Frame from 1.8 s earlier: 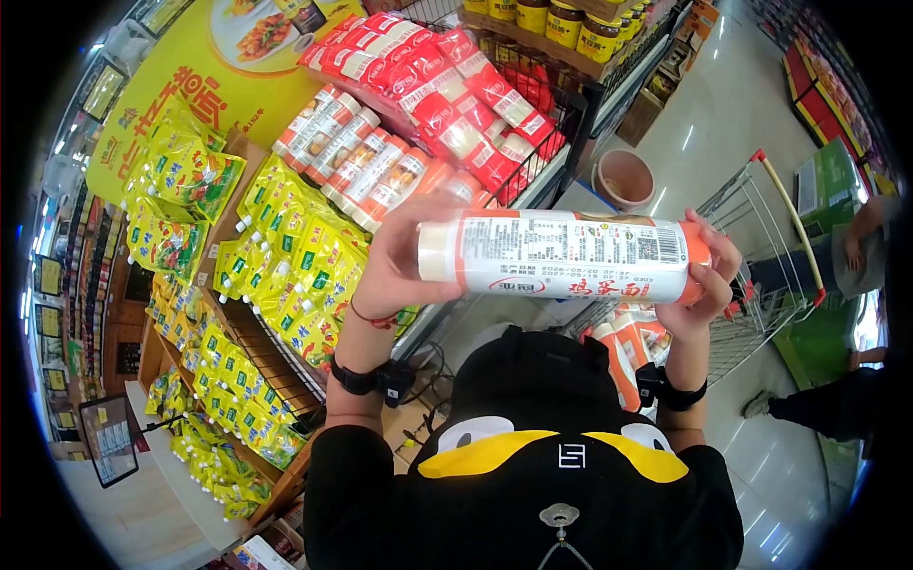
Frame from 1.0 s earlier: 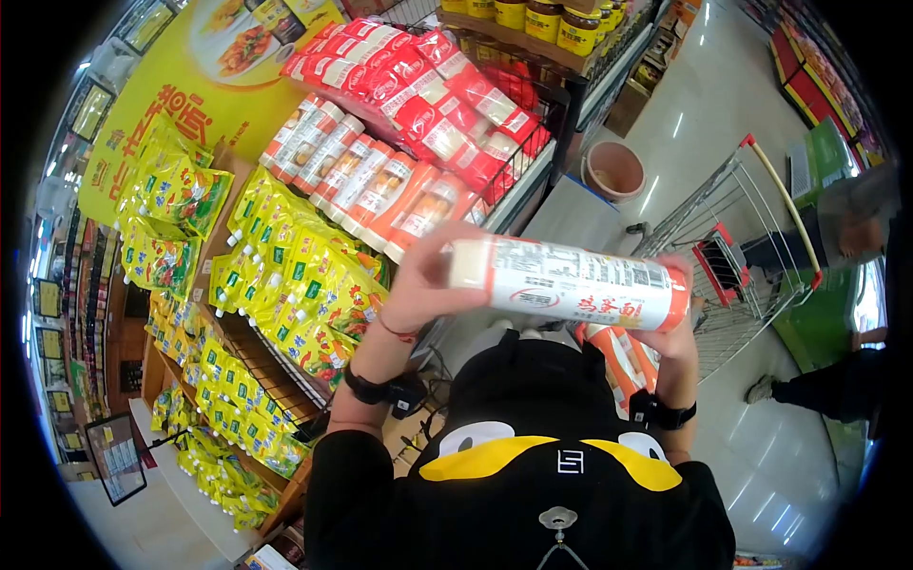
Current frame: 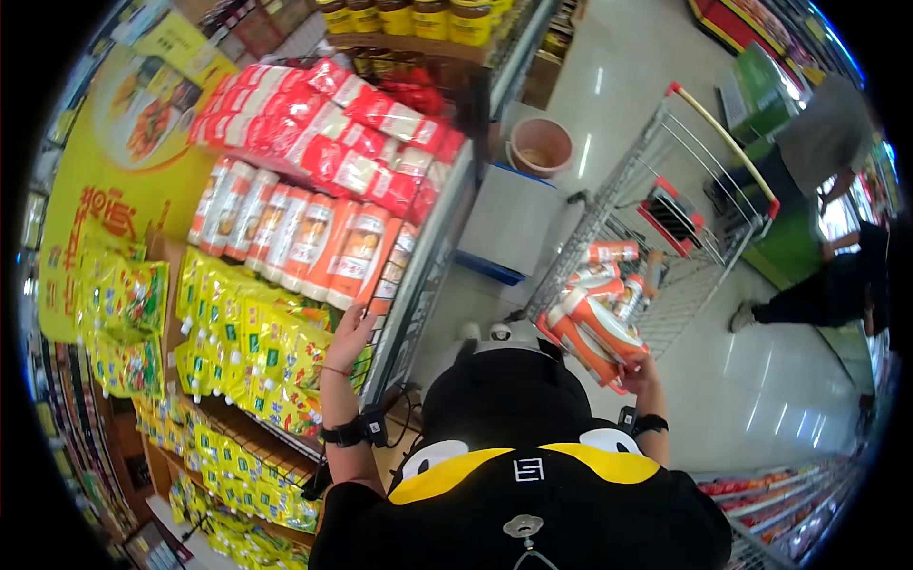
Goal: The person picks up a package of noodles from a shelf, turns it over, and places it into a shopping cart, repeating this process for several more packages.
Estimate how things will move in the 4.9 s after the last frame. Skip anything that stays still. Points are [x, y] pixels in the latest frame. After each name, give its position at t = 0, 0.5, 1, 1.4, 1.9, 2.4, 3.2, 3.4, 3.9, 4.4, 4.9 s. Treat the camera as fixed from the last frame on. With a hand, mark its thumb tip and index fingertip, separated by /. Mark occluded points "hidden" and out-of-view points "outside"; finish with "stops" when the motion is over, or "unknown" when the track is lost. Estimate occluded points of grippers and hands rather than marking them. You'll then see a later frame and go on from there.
orange and white noodle package: [606, 328] [596, 318] [597, 322] [598, 338] [620, 292] [607, 283] [614, 274] stops
orange and white noodle package: hidden hidden hidden hidden hidden hidden [223, 200] [224, 203] [257, 225] [387, 336] [455, 378]
left hand: [374, 316]/[368, 306] [377, 315]/[367, 307] [375, 315]/[366, 310] [372, 315]/[361, 309] [374, 316]/[363, 311] [384, 315]/[367, 310] [229, 223]/[212, 219] [230, 229]/[207, 224] [264, 249]/[260, 243] [456, 360]/[408, 322] [403, 462]/[392, 417]
right hand: [631, 357]/[632, 354] [601, 336]/[614, 327] [588, 371]/[600, 334] [611, 327]/[595, 330] [594, 323]/[604, 294] [618, 301]/[621, 278] [551, 351]/[561, 337] [546, 340]/[553, 330] [554, 331]/[556, 321] [473, 373]/[467, 295] [524, 346]/[496, 311]

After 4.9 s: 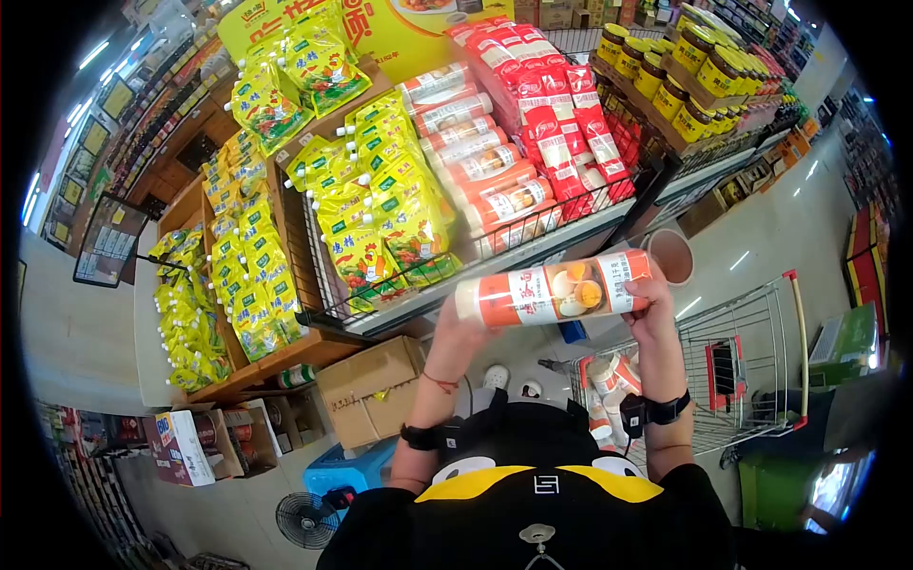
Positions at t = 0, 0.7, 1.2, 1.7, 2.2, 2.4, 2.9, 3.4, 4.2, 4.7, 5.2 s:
orange and white noodle package: [553, 291] [565, 345] [601, 400] [637, 404] stops
orange and white noodle package: [434, 84] [434, 84] [434, 84] [434, 84] [434, 84] [434, 84] [442, 77] [439, 82] [565, 206] [587, 392] [542, 342]
left hand: [471, 310]/[482, 284] [477, 332]/[489, 307] [555, 371]/[564, 364] [530, 320]/[533, 321] [486, 212]/[484, 217] [465, 139]/[459, 137] [427, 93]/[420, 76] [433, 98]/[421, 78] [598, 262]/[603, 259] [551, 384]/[561, 371] [479, 375]/[457, 322]
right hand: [632, 282]/[624, 258] [661, 350]/[648, 336] [654, 422]/[642, 414] [657, 424]/[647, 427] [618, 433]/[612, 434] [590, 424]/[589, 426] [551, 442]/[549, 446] [539, 403]/[537, 408] [634, 326]/[644, 311] [643, 371]/[631, 367] [628, 337]/[619, 296]

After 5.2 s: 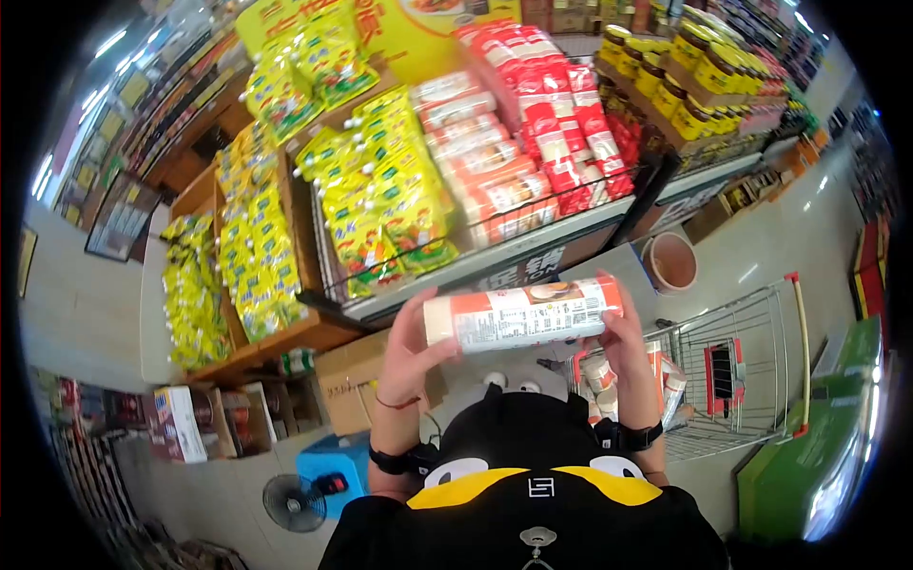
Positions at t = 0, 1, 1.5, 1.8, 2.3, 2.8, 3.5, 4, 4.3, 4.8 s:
orange and white noodle package: [522, 316] [537, 336] [553, 335] [584, 383] [636, 404] [634, 405] [634, 405] [634, 405] [634, 405] hidden
orange and white noodle package: hidden hidden hidden hidden [457, 128] [457, 128] [459, 131] [459, 137] [440, 158] [539, 327]
left hand: [454, 340]/[437, 290] [456, 343]/[462, 305] [480, 323]/[491, 302] [541, 368]/[548, 342] [498, 299]/[507, 297] [462, 185]/[465, 189] [445, 126]/[433, 104] [463, 111]/[462, 117] [449, 151]/[450, 147] [491, 384]/[490, 330]
right hand: [608, 312]/[602, 275] [632, 325]/[609, 312] [637, 333]/[621, 326] [640, 389]/[622, 389] [645, 431]/[632, 428] [600, 430]/[595, 434] [570, 398]/[577, 407] [577, 384]/[585, 393] [600, 356]/[606, 355] [602, 306]/[607, 265]

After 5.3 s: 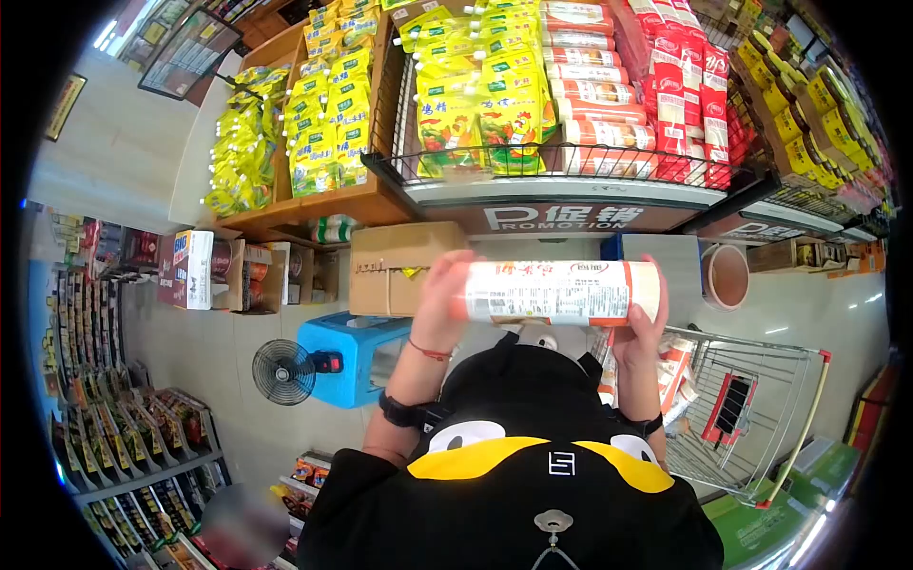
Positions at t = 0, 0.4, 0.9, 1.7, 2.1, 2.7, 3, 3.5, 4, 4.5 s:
orange and white noodle package: [553, 292] [546, 297] [606, 299] [624, 253] [621, 277] [617, 297] [617, 295] [614, 300] [664, 337] [634, 385]
left hand: [462, 269]/[473, 254] [429, 264]/[445, 260] [589, 286]/[624, 270] [557, 195]/[580, 175] [538, 221]/[564, 188] [522, 252]/[548, 193] [507, 257]/[538, 187] [480, 253]/[524, 179] [576, 332]/[565, 305] [544, 288]/[526, 286]
right hand: [634, 306]/[643, 257] [624, 329]/[651, 249] [647, 229]/[652, 173] [737, 332]/[723, 307] [734, 372]/[744, 323] [738, 390]/[751, 341] [736, 403]/[750, 342] [736, 414]/[750, 342] [694, 374]/[719, 362] [633, 415]/[628, 410]

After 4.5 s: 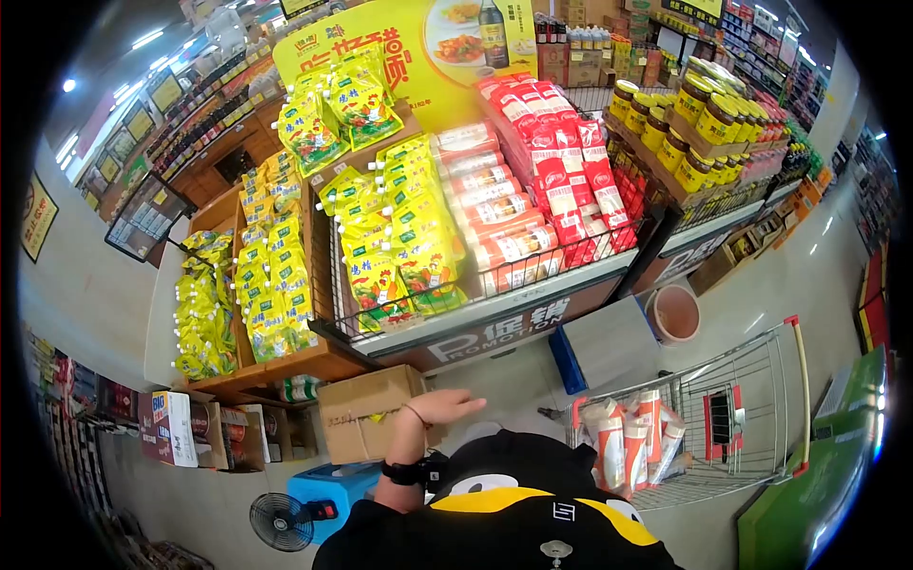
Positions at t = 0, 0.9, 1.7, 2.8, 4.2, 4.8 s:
orange and white noodle package: [472, 165] [472, 165] [468, 149] [531, 299] [419, 422] [483, 350]
left hand: [482, 403]/[470, 405] [478, 149]/[465, 133] [469, 158]/[454, 147] [518, 339]/[567, 326] [399, 477]/[430, 388] [389, 362]/[384, 306]
right hand: [622, 475]/[616, 473] [570, 432]/[578, 433] [569, 415]/[568, 421] [589, 388]/[591, 336] [541, 452]/[524, 419] [589, 359]/[556, 356]

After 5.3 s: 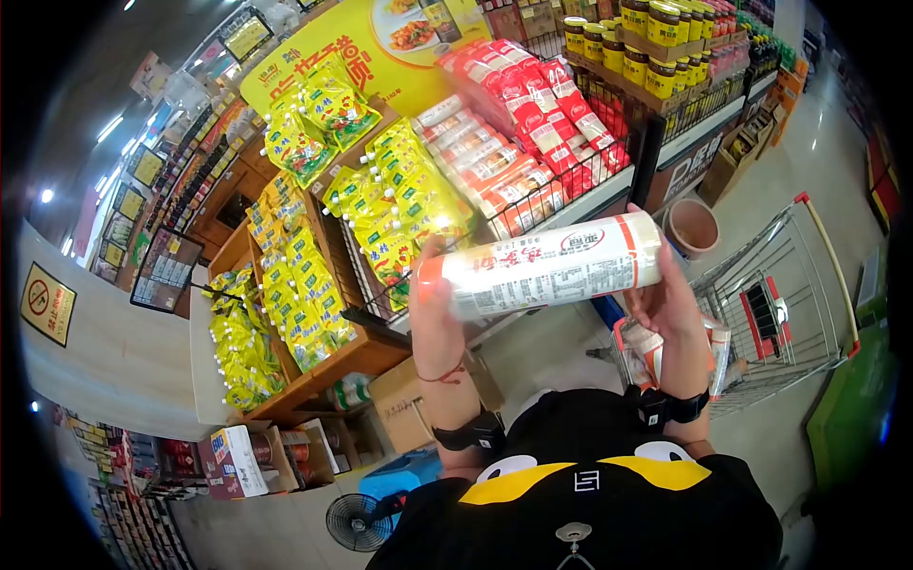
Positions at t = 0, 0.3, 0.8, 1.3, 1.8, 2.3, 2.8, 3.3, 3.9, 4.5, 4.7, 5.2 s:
orange and white noodle package: [539, 268] [546, 271] [544, 279] [556, 291] [568, 314] [553, 331] [575, 330] [587, 334] [596, 343] [664, 295] [653, 307] [612, 278]
left hand: [436, 281]/[428, 242] [437, 296]/[428, 247] [444, 293]/[450, 264] [476, 303]/[475, 274] [488, 356]/[453, 318] [451, 337]/[414, 334] [466, 331]/[462, 289] [515, 385]/[503, 328] [520, 379]/[502, 328] [600, 395]/[607, 293] [638, 306]/[651, 278] [589, 263]/[607, 255]
right hand: [664, 245]/[625, 233] [678, 265]/[643, 235] [678, 253]/[640, 265] [671, 264]/[645, 270] [662, 343]/[677, 247] [643, 373]/[671, 326] [673, 348]/[696, 314] [648, 339]/[660, 274] [667, 372]/[698, 316] [699, 193]/[672, 178] [629, 201]/[605, 200] [660, 354]/[682, 298]

